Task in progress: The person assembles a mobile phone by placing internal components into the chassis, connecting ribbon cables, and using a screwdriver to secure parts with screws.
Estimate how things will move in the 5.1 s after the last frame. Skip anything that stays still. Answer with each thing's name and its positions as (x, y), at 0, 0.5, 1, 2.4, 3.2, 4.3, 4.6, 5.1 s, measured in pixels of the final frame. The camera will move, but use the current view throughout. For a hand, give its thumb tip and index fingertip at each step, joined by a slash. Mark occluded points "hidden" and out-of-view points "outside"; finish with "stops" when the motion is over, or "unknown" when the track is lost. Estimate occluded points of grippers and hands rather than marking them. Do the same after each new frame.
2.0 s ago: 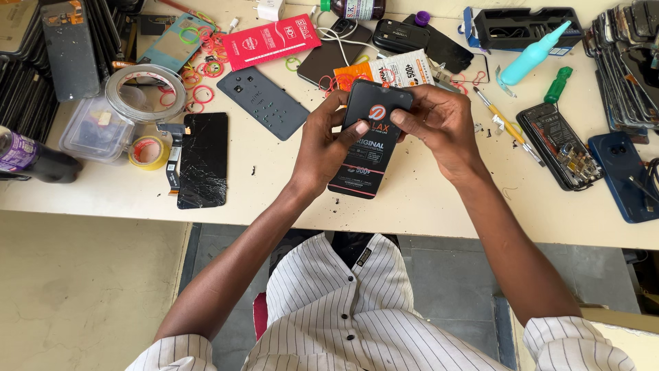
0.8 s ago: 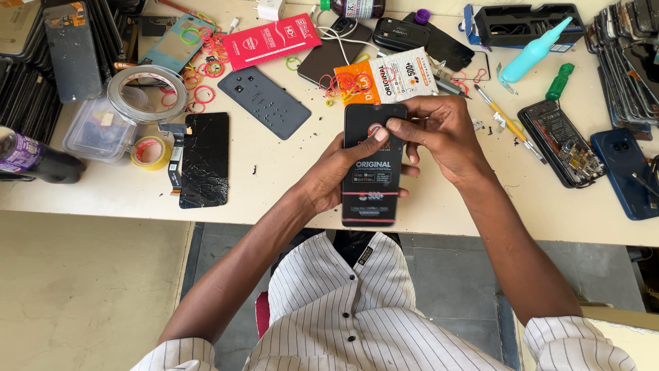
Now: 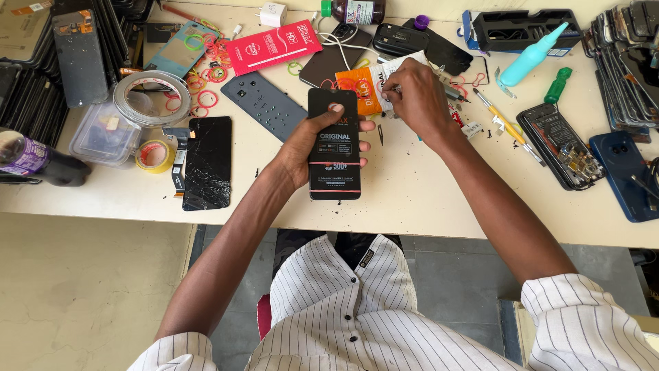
black smartphone with open back: (334, 144) (339, 144) (329, 154) (309, 145) (341, 139) (348, 141) (349, 127) (343, 135)
green rubber band: hidden hidden hidden (370, 120) (373, 112) (388, 97) (393, 98) (402, 99)
bunch of red rubber bands: hidden hidden hidden (377, 125) (390, 122) stops
left hand: (340, 105)/(358, 111) (351, 106)/(371, 124) (346, 117)/(364, 135) (321, 109)/(341, 126) (351, 101)/(366, 107) (371, 110)/(374, 116) (366, 95)/(374, 98) (356, 97)/(377, 97)
right hand: (389, 94)/(387, 87) (377, 58)/(371, 56) (368, 56)/(368, 55) (364, 110)/(365, 113) (382, 107)/(379, 105) (397, 94)/(394, 94) (391, 98)/(390, 99) (392, 105)/(385, 103)

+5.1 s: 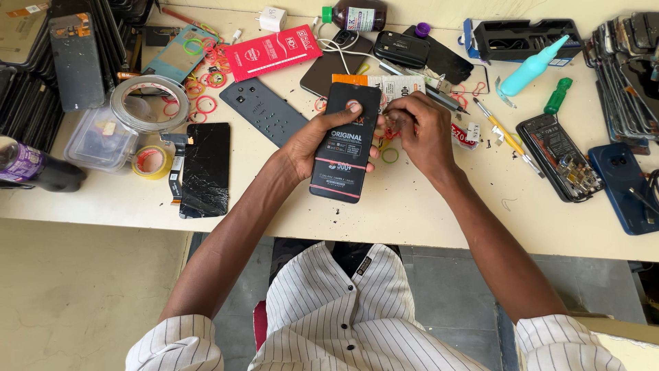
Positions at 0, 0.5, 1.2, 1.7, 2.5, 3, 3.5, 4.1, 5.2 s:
black smartphone with open back: (345, 143) (353, 156) (341, 161) (321, 140) (327, 153) (324, 145) (349, 190) (339, 157) (343, 160)
green rubber band: (403, 108) (413, 110) (380, 127) (375, 108) (366, 118) (373, 111) (394, 162) (364, 113) (364, 116)
left hand: (359, 106)/(379, 106) (366, 118)/(382, 129) (377, 141)/(380, 94) (335, 97)/(357, 112) (355, 124)/(357, 127) (345, 104)/(361, 113) (391, 181)/(384, 183) (362, 119)/(376, 132) (365, 126)/(373, 129)
right hand: (393, 113)/(386, 111) (416, 103)/(407, 90) (381, 144)/(389, 134) (449, 144)/(434, 148) (396, 149)/(391, 156) (439, 149)/(430, 164) (393, 129)/(395, 141) (389, 135)/(386, 132) (390, 129)/(390, 118)

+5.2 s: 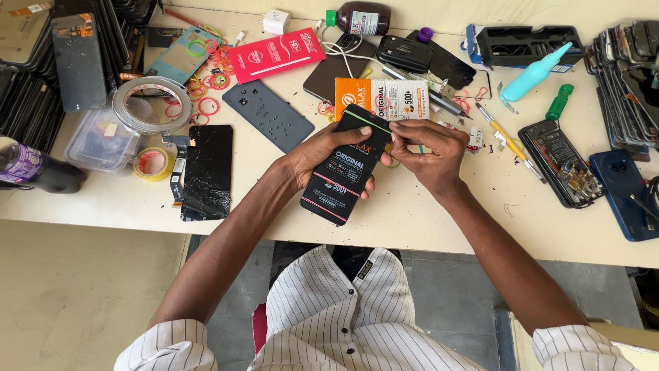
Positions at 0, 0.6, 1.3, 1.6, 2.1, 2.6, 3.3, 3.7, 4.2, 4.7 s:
black smartphone with open back: (347, 165) (347, 155) (348, 134) (347, 137) (345, 131) (347, 131) (350, 133) (361, 144) (352, 138) (371, 164)
green rubber band: (369, 121) (369, 113) (383, 106) (383, 108) (338, 74) (340, 82) (358, 83) (373, 97) (364, 86) (410, 130)
green rubber band: (392, 159) (392, 159) (392, 159) (392, 159) (392, 159) (392, 159) (392, 156) (396, 134) (417, 123) (410, 127)
left hand: (370, 131)/(378, 134) (372, 126)/(383, 134) (380, 153)/(351, 75) (380, 154)/(352, 88) (344, 106)/(382, 85) (353, 105)/(366, 106) (359, 102)/(380, 119) (372, 125)/(381, 127) (356, 106)/(376, 119) (398, 152)/(397, 137)
right hand: (395, 134)/(395, 123) (400, 120)/(396, 108) (405, 125)/(409, 109) (405, 124)/(408, 109) (371, 143)/(359, 142) (404, 107)/(396, 106) (400, 167)/(402, 162) (399, 128)/(397, 121) (489, 83)/(493, 91) (432, 128)/(404, 123)

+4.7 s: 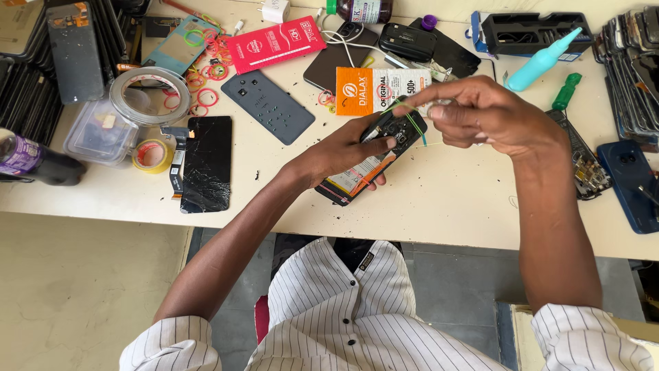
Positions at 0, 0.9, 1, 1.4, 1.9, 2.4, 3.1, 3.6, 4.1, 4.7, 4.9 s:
black smartphone with open back: (371, 155) (341, 129) (342, 130) (345, 133) (389, 196) (383, 172) (351, 132) (381, 141) (359, 129) (372, 134) (372, 134)
green rubber band: (411, 120) (363, 72) (364, 74) (366, 75) (444, 176) (425, 132) (371, 79) (422, 134) (410, 116) (396, 96) (396, 95)
green rubber band: (412, 115) (381, 128) (383, 129) (384, 130) (401, 177) (394, 152) (402, 151) (426, 101) (355, 124) (368, 130) (368, 130)
left hand: (398, 142)/(397, 127) (361, 130)/(361, 109) (363, 145)/(370, 119) (364, 135)/(373, 122) (413, 209)/(407, 218) (406, 182)/(400, 178) (360, 114)/(368, 120) (373, 162)/(378, 130) (357, 137)/(350, 114) (375, 146)/(372, 119) (379, 145)/(372, 118)
right hand: (434, 117)/(405, 113) (452, 159)/(431, 153) (456, 163)/(435, 158) (457, 168)/(437, 157) (407, 138)/(402, 144) (439, 167)/(406, 156) (525, 170)/(446, 176) (494, 48)/(410, 92) (351, 164)/(362, 137) (374, 143)/(379, 128) (376, 143)/(377, 130)

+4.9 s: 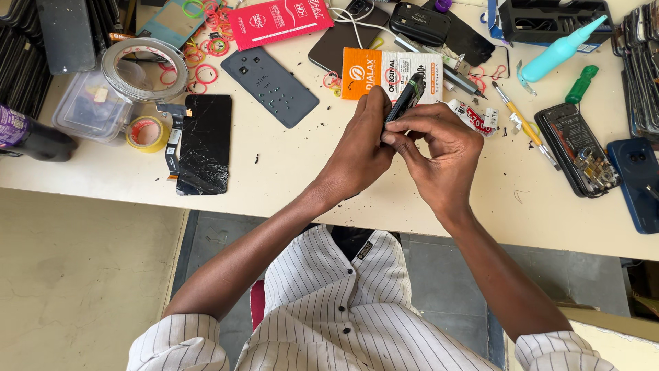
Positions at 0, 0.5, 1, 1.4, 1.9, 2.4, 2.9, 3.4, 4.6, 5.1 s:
black smartphone with open back: (386, 126) (376, 125) (374, 132) (374, 143) (372, 147) (369, 147) (368, 150) (372, 152) (368, 125) (378, 123)
green rubber band: (415, 86) (386, 65) (384, 71) (386, 90) (385, 95) (381, 96) (379, 99) (384, 102) hidden (370, 71)
green rubber band: (388, 124) (378, 109) (376, 116) (377, 131) (375, 136) (372, 137) (372, 136) hidden (366, 117) (376, 113)
left hand: (392, 138)/(387, 108) (398, 122)/(401, 99) (398, 136)/(402, 116) (371, 95)/(388, 101) (365, 97)/(375, 106) (362, 94)/(374, 102) (365, 96)/(377, 108) (390, 145)/(388, 111) (353, 75)/(354, 62) (358, 95)/(359, 83)
right hand: (390, 136)/(392, 123) (431, 114)/(434, 102) (410, 126)/(413, 119) (400, 111)/(401, 81) (399, 110)/(402, 86) (396, 114)/(397, 85) (386, 128)/(392, 89) (394, 131)/(399, 96) (374, 158)/(382, 132) (399, 149)/(391, 124)

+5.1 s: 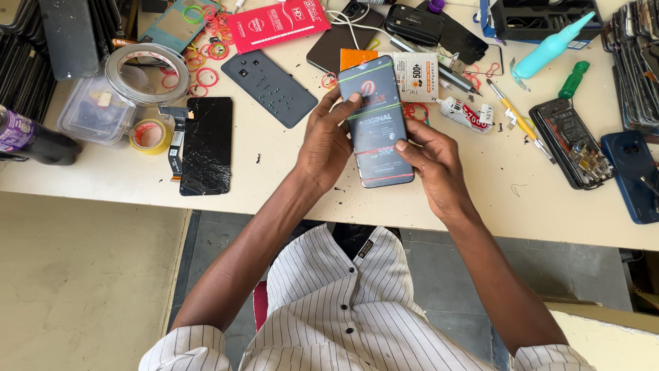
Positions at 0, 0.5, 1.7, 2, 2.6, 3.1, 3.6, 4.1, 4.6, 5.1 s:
black smartphone with open back: (376, 122) (361, 138) (343, 139) (334, 147) (337, 156) (340, 156) (342, 147) (361, 133) (354, 134) (355, 133)
green rubber band: (367, 71) (354, 85) (345, 90) (337, 97) (344, 104) (345, 101) (347, 97) (367, 82) (356, 84) (354, 83)
green rubber band: (374, 111) hidden (343, 124) (341, 136) (344, 141) (349, 142) (350, 134) (368, 119) stops
left hand: (356, 94)/(356, 83) (364, 87)/(382, 100) (324, 86)/(370, 97) (339, 131)/(366, 114) (350, 132)/(360, 113) (353, 132)/(363, 113) (359, 119)/(374, 114) (375, 103)/(396, 104) (366, 113)/(377, 96) (367, 116)/(373, 96)
right hand: (397, 146)/(389, 123) (359, 171)/(367, 138) (372, 98)/(372, 92) (334, 85)/(329, 77) (299, 96)/(292, 91) (302, 96)/(299, 93) (359, 85)/(363, 83) (387, 81)/(391, 79) (398, 78)/(399, 75) (376, 107)/(376, 97)

